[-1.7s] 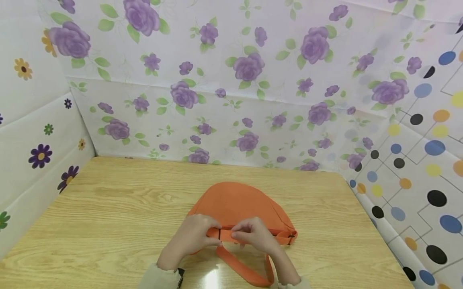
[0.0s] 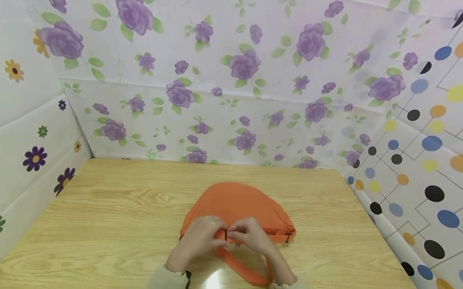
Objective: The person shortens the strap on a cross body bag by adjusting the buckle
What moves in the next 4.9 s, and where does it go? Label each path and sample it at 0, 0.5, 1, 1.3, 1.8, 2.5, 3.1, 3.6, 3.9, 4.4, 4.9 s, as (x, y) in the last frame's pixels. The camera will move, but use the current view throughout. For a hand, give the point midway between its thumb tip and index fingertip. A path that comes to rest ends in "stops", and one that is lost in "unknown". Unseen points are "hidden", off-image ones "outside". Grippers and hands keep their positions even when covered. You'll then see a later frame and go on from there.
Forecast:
right hand: (224, 232) (227, 232) (233, 232) (232, 232) (231, 230) (226, 229) (230, 231) (235, 232) (234, 233) (231, 232) (228, 231)

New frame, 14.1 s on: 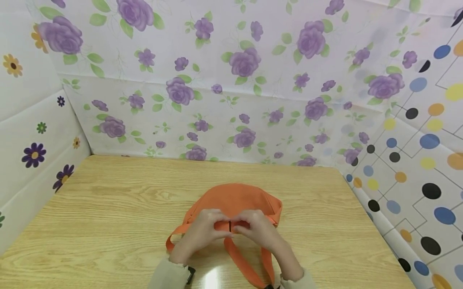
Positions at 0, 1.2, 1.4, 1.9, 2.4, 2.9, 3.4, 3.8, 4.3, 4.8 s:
right hand: (228, 224) (236, 226) (234, 227) (232, 227) (238, 226) (239, 226) (236, 226) (235, 226) (232, 227) (235, 226)

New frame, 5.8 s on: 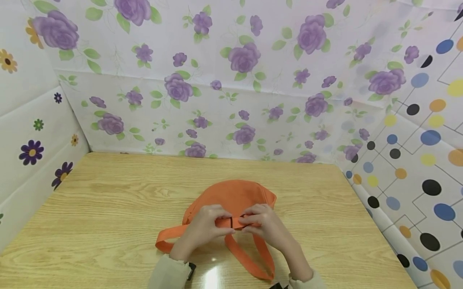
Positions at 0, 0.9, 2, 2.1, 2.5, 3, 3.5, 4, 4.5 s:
right hand: (238, 225) (232, 226) (237, 223) (236, 223) (235, 223) (233, 224) (230, 224) stops

